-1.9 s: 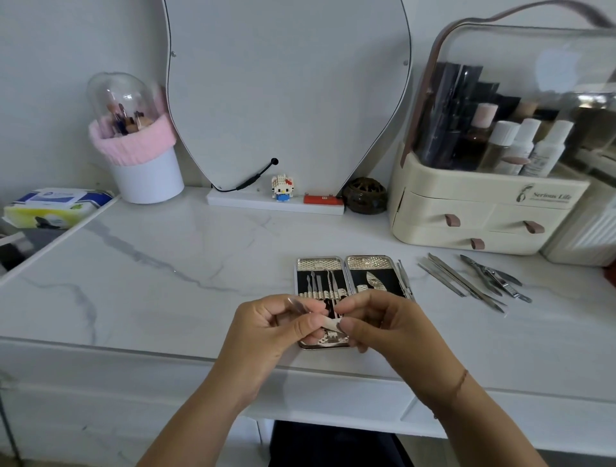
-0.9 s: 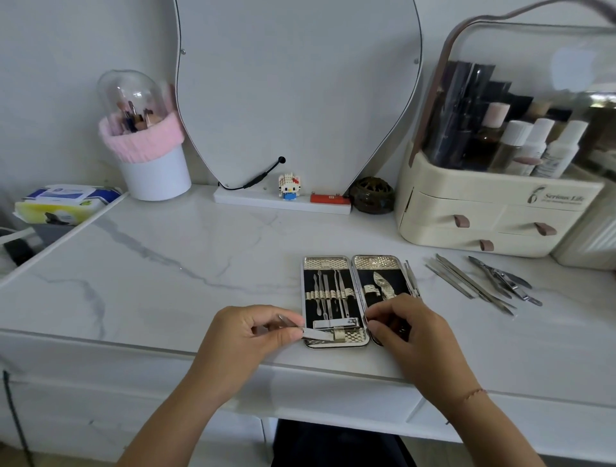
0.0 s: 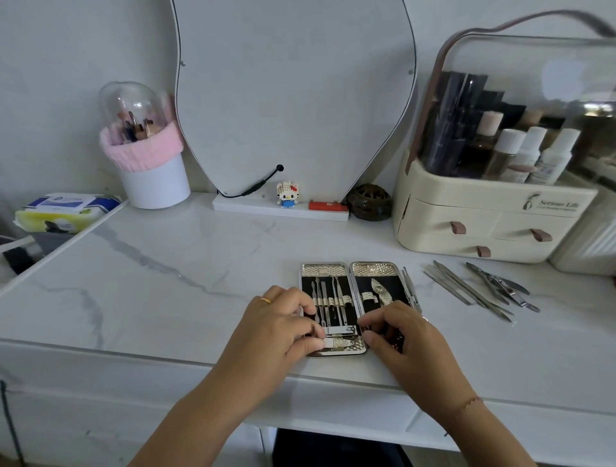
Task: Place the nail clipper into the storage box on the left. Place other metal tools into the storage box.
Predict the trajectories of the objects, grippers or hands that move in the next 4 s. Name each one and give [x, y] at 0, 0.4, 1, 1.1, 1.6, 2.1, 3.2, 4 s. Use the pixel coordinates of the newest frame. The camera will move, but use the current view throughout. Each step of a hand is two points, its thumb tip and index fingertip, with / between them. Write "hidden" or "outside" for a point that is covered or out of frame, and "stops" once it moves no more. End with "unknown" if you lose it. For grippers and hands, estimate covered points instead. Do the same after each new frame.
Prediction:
long flat metal cuticle tool: [472, 290] [472, 290] [472, 290] [472, 290] [472, 290] [461, 283] [345, 261] [345, 265]
left hand: [327, 335]/[324, 339] [332, 337]/[317, 341] [334, 345]/[329, 337] [333, 345]/[328, 335] [333, 347]/[322, 338] [332, 331]/[321, 321] [310, 264]/[313, 258] [310, 263]/[314, 258]
right hand: [365, 335]/[358, 329] [333, 317]/[345, 328] [339, 328]/[351, 343] [341, 334]/[353, 348] [447, 299]/[447, 300] [462, 289]/[473, 298] [344, 262]/[345, 223] [343, 239]/[339, 232]

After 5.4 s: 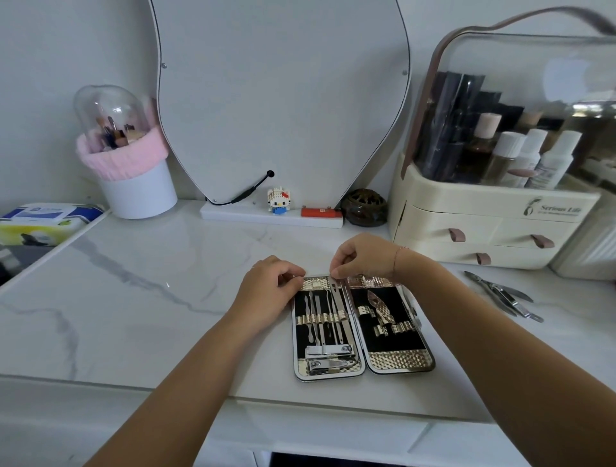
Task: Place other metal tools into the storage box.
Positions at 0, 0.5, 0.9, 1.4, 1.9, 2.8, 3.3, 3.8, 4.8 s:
flat metal nail file: hidden hidden hidden [440, 288] [440, 281] [365, 313] [367, 323] stops
slim metal cuticle pusher: [460, 307] [460, 307] [460, 307] [460, 307] [460, 307] hidden hidden [447, 302] [452, 305]
right hand: [330, 274]/[330, 274] [324, 282]/[329, 277] [387, 269]/[386, 266] [440, 294]/[448, 291] [439, 285]/[446, 286] [353, 292]/[346, 279] [383, 281]/[382, 279] [438, 293]/[444, 299] [441, 300]/[438, 299]

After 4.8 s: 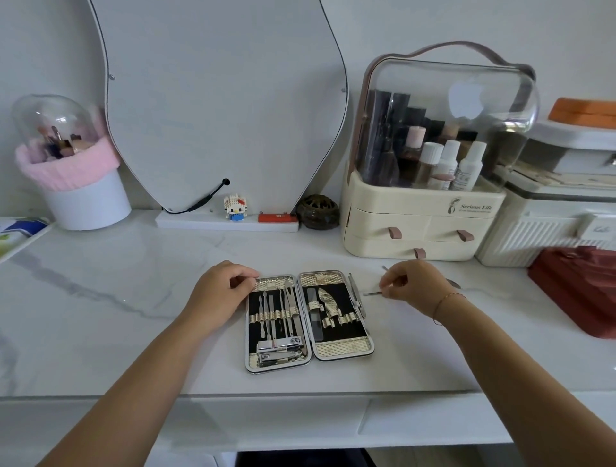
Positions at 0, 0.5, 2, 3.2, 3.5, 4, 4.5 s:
slim metal cuticle pusher: [383, 292] [383, 294] [402, 328] [268, 295] [257, 293] [256, 301] [255, 305]
left hand: [253, 278]/[262, 273] [254, 277]/[263, 273] [253, 276]/[261, 273] [252, 286]/[255, 276] [251, 285]/[254, 275] stops
right hand: [384, 291]/[381, 291] [383, 290]/[385, 295] [406, 337]/[395, 326] [270, 268]/[271, 264] [257, 271]/[257, 271] [258, 279]/[248, 280] [261, 279]/[249, 283]

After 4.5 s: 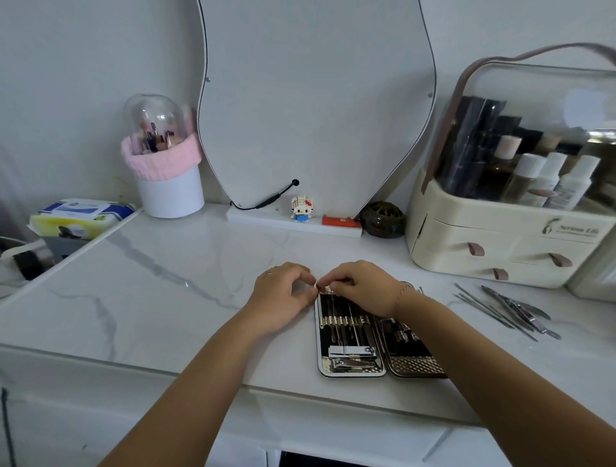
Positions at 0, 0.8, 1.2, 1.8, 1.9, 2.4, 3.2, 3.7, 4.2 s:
slim metal cuticle pusher: [321, 307] [321, 313] [321, 319] stops
thin metal pick: [480, 308] [480, 308] [480, 308] [468, 303] [468, 304] [432, 300] [416, 313] [419, 328] [421, 334]
right hand: [330, 282]/[316, 284] [327, 287]/[318, 292] [335, 294]/[325, 293] [475, 308]/[479, 310] [476, 305]/[483, 312] [437, 301]/[429, 286] [410, 288]/[408, 284] [415, 286]/[405, 301] [439, 308]/[426, 289]

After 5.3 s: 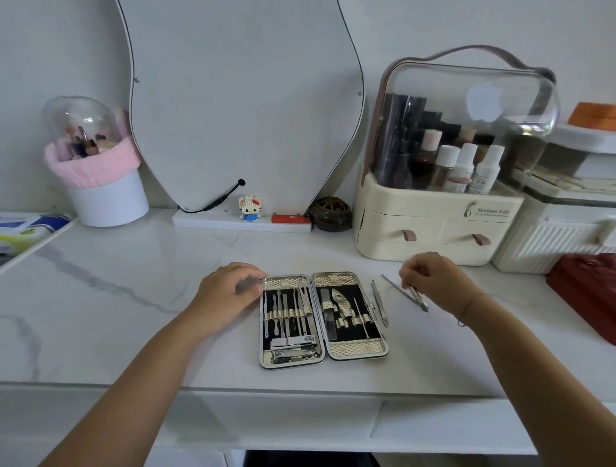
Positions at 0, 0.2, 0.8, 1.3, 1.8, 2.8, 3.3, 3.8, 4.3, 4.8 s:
thin metal needle tool: [417, 292] [396, 292] [333, 286] [358, 293] [364, 300] [367, 316] stops
right hand: [401, 269]/[402, 280] [381, 262]/[378, 269] [325, 257]/[326, 264] [350, 264]/[349, 267] [354, 271]/[354, 276] [355, 294]/[354, 294] [358, 285]/[355, 289] [359, 288]/[355, 293] [407, 283]/[411, 287] [387, 277]/[402, 287]

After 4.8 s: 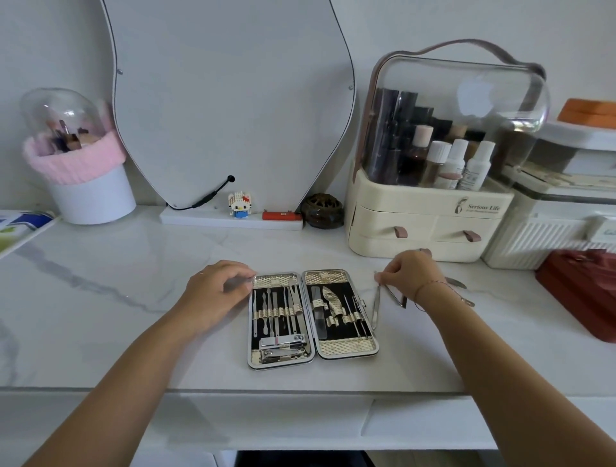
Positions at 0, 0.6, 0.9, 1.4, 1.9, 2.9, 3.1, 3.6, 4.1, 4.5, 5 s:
slender metal manicure stick: [376, 304] [396, 278] [359, 284] [353, 295] [361, 310] [365, 318] [365, 318] hidden hidden hidden hidden
metal tweezers: [404, 301] [404, 301] [404, 301] [404, 301] [404, 301] [391, 310] [385, 297] [283, 283] [282, 295] [282, 299] [282, 307]
right hand: [378, 273]/[392, 283] [378, 254]/[381, 267] [347, 265]/[343, 261] [343, 263]/[344, 263] [340, 281]/[342, 285] [375, 282]/[393, 298] [372, 268]/[383, 284] [275, 254]/[279, 254] [268, 267]/[275, 270] [270, 276]/[276, 266] [273, 278]/[276, 278]

